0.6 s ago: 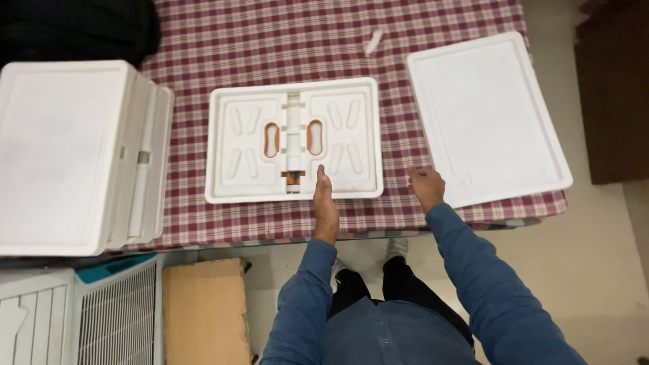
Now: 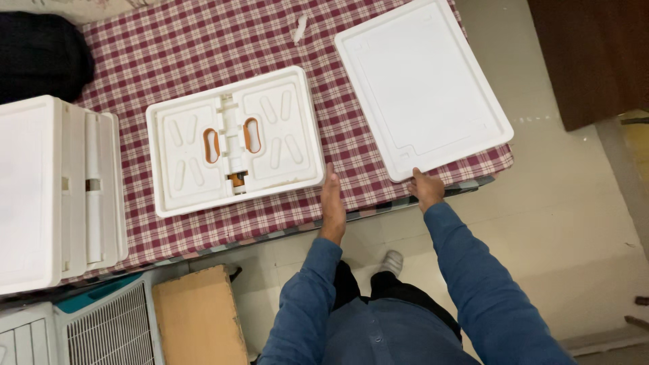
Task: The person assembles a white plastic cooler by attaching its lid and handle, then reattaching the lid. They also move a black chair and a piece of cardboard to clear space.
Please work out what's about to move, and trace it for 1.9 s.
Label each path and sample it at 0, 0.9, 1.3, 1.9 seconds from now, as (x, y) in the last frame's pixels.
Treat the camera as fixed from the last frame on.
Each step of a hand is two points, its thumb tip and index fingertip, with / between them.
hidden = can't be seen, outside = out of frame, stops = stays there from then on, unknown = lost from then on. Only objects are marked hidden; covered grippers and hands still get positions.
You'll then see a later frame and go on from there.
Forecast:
white rectangular plastic lid: (423, 88) (429, 88) (427, 89) (336, 75)
left hand: (332, 173)/(330, 164) (341, 170)/(334, 161) (335, 171)/(331, 161) (287, 177)/(276, 169)
right hand: (416, 169)/(414, 176) (417, 166)/(420, 172) (417, 164)/(417, 158) (373, 160)/(372, 145)

